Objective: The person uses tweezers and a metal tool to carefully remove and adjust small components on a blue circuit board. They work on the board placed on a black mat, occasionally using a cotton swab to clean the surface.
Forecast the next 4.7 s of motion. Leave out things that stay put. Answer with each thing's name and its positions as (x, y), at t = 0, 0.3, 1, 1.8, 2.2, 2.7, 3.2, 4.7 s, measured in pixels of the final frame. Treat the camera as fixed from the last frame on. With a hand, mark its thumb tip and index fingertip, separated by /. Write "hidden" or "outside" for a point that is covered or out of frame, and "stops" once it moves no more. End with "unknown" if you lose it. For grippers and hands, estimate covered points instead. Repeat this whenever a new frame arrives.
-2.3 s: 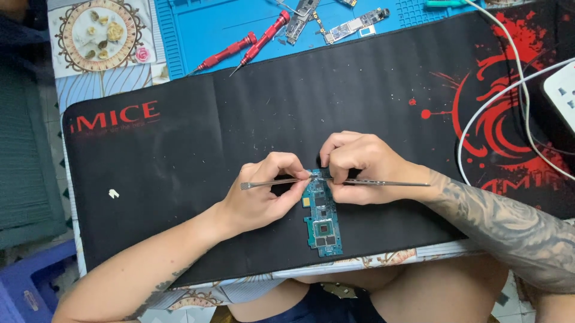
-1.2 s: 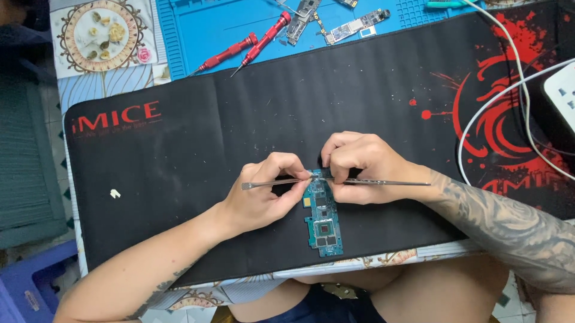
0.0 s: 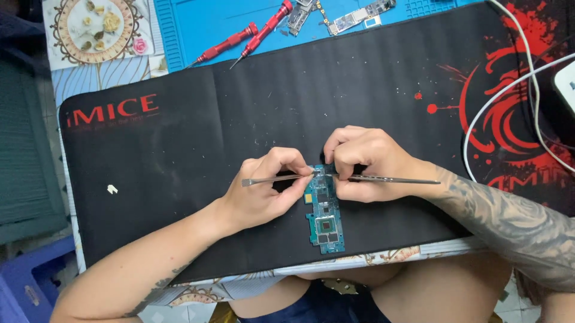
slim metal blade tool: (383, 179) (383, 179) (381, 180) (387, 163) (387, 165) (383, 169) (383, 174) (384, 166)
right hand: (334, 177)/(349, 184) (333, 177)/(348, 185) (332, 175)/(346, 184) (334, 164)/(345, 169) (340, 170)/(349, 175) (339, 174)/(346, 182) stops

